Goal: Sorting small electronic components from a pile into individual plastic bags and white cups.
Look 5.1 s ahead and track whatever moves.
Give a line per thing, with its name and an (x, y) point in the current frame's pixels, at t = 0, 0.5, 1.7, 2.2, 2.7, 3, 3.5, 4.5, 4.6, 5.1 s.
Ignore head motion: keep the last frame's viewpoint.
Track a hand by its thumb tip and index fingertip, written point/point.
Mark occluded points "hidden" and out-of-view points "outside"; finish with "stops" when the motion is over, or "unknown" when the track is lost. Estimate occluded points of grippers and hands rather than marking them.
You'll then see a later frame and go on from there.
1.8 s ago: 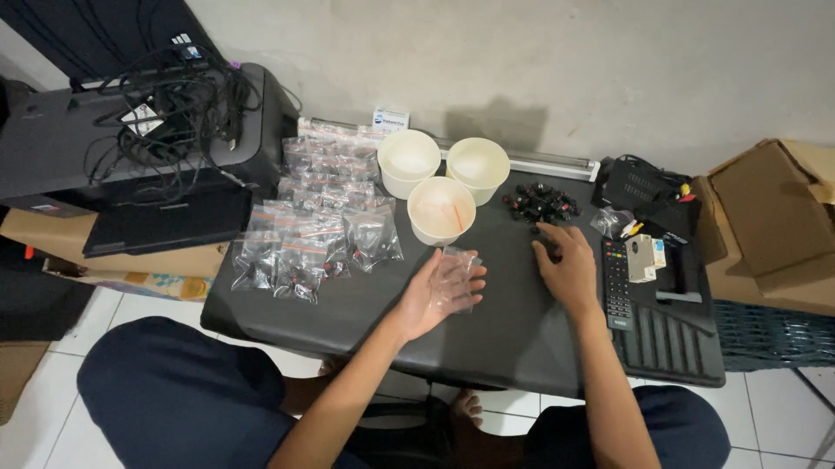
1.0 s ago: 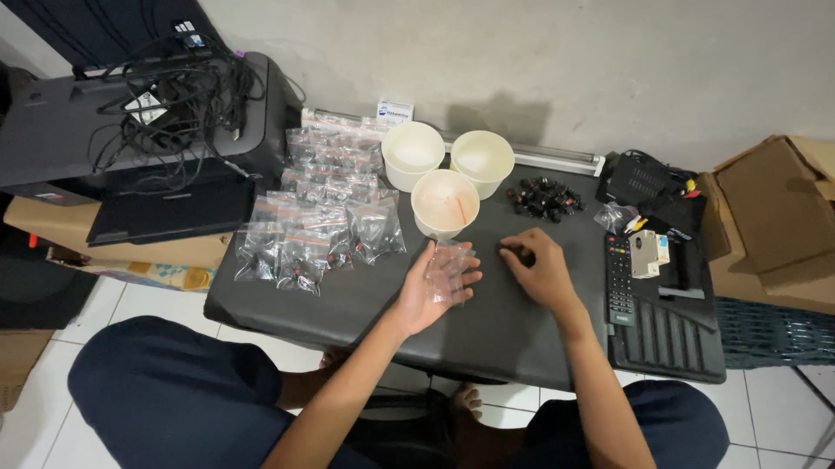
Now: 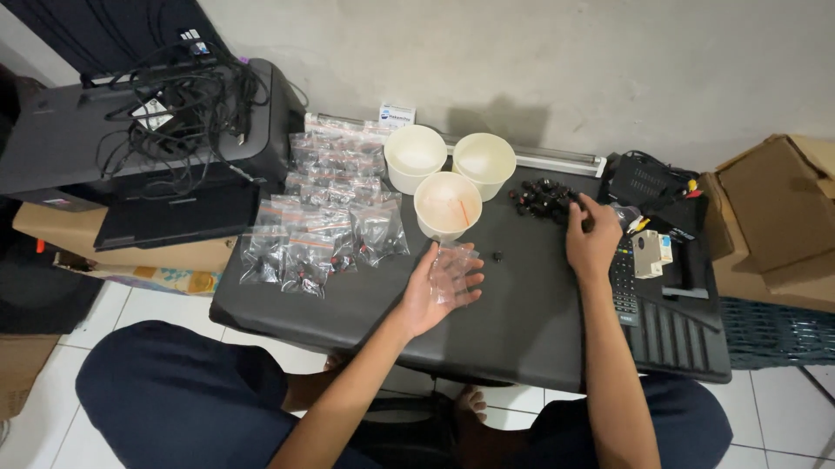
small black electronic component: (574, 198) (576, 207) (502, 269) stops
right hand: (577, 205)/(579, 197) (579, 213)/(580, 209) (503, 272)/(506, 272) (507, 266)/(507, 268) (506, 266)/(506, 263) (499, 269)/(504, 264) (497, 269)/(503, 263) (489, 268)/(494, 248) (488, 271)/(495, 248) (527, 211)/(533, 206)

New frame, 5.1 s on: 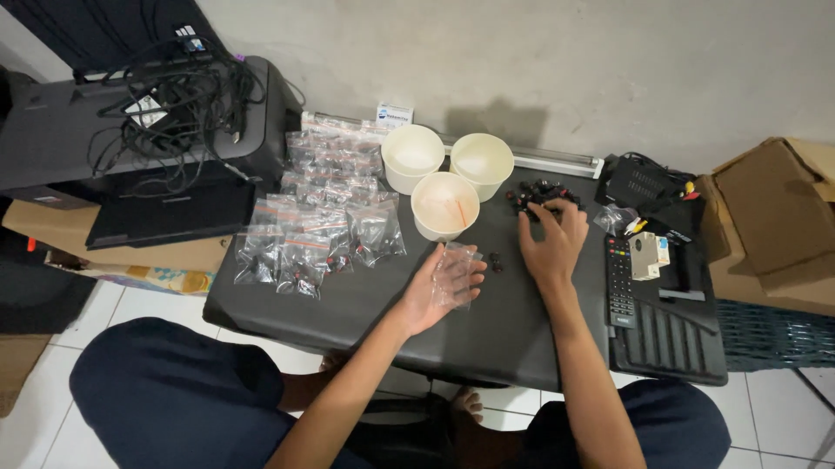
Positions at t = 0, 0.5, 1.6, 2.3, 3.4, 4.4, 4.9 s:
small black electronic component: (524, 208) (512, 212) (510, 256) (502, 260) (500, 264) hidden hidden
small black electronic component: hidden hidden hidden hidden (511, 194) (485, 249) (486, 251)
right hand: (524, 212)/(530, 208) (508, 216)/(514, 210) (512, 260)/(514, 252) (504, 263)/(505, 258) (516, 195)/(512, 192) (478, 248)/(485, 247) (487, 254)/(487, 258)

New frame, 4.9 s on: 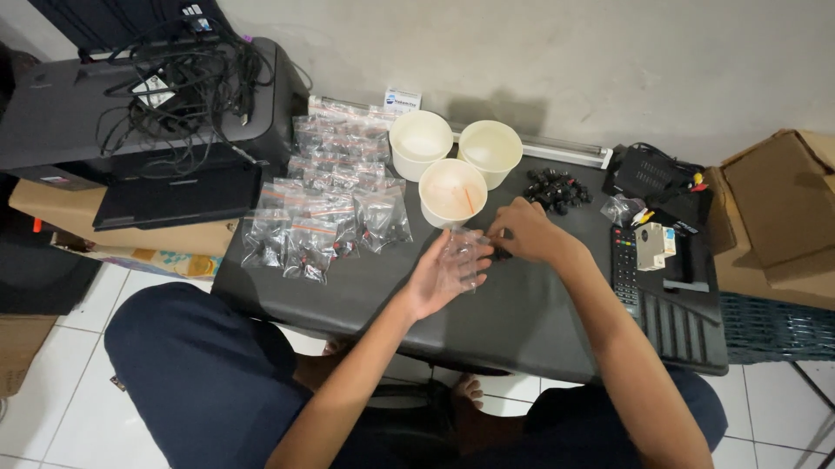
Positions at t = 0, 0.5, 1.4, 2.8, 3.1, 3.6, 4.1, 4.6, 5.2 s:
small black electronic component: hidden hidden hidden (572, 178) (565, 182) (518, 237) (521, 234) (518, 234) (506, 247)
right hand: (493, 242)/(493, 246) (492, 249)/(493, 248) (522, 203)/(520, 202) (573, 181)/(574, 175) (564, 184)/(566, 181) (522, 235)/(519, 234) (528, 240)/(518, 220) (521, 240)/(518, 231) (505, 253)/(507, 245)

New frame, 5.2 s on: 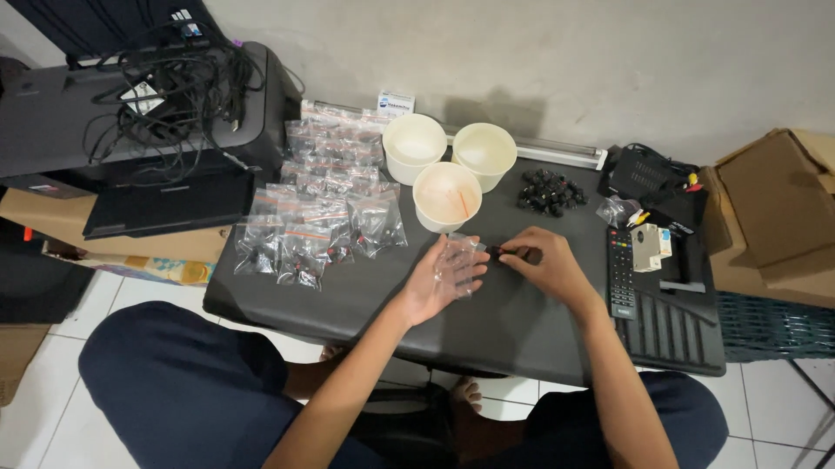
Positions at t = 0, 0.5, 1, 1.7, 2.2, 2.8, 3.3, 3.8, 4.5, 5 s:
right hand: (500, 256)/(502, 248) (506, 254)/(509, 243) (498, 251)/(498, 246) (498, 232)/(493, 230) (509, 263)/(511, 250) (488, 241)/(484, 236) (505, 242)/(500, 235) (505, 243)/(504, 234) (504, 249)/(501, 244) (498, 267)/(501, 259)

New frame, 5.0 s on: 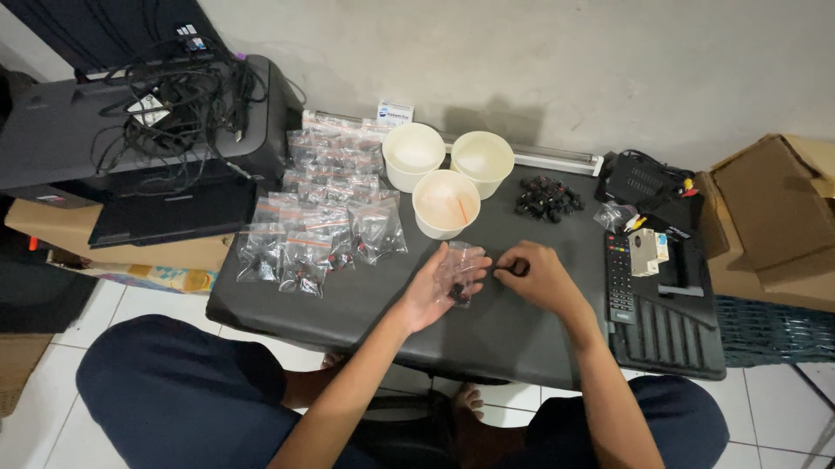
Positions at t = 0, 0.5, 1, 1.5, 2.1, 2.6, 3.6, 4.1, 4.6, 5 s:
clear zip bag: (458, 275) (463, 276) (463, 276) (459, 273) (461, 273) (466, 273) (476, 248) stops
left hand: (445, 240)/(481, 249) (449, 242)/(486, 253) (448, 242)/(485, 254) (440, 238)/(480, 250) (443, 240)/(481, 250) (447, 241)/(485, 254) (465, 249)/(465, 244) (477, 242)/(482, 241) (477, 241)/(481, 241) (472, 249)/(472, 240)
right hand: (497, 272)/(500, 264) (495, 243)/(493, 243) (485, 250)/(483, 246) (495, 245)/(492, 241) (492, 246)/(489, 241) (491, 245)/(482, 244) (493, 255)/(487, 253) (505, 247)/(495, 247) (500, 248)/(490, 247) (494, 250)/(485, 249)

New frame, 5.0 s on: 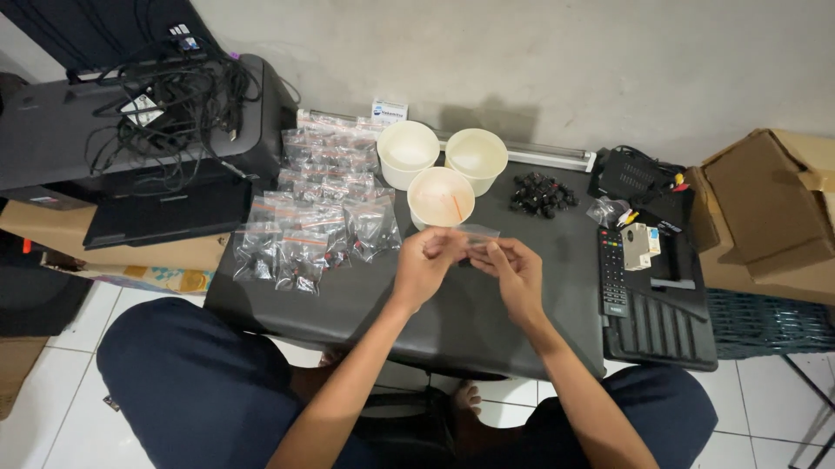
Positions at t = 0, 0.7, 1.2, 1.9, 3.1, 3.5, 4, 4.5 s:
clear zip bag: (475, 242) (473, 247) (475, 248) (455, 264) (334, 267) (322, 264) stops
clear zip bag: (446, 203) (446, 203) (446, 203) (446, 203) (446, 203) (446, 203) (445, 192) (444, 180)
left hand: (465, 244)/(465, 234) (464, 243)/(466, 235) (462, 237)/(467, 235) (455, 255)/(449, 231) (325, 262)/(311, 232) (427, 231)/(426, 202) (476, 221)/(465, 166) (453, 180)/(451, 156)
right hand: (487, 245)/(478, 244) (485, 248)/(483, 244) (491, 242)/(488, 239) (470, 257)/(465, 256) (345, 258)/(347, 252) (439, 235)/(441, 225) (498, 225)/(496, 218) (495, 220)/(495, 214)

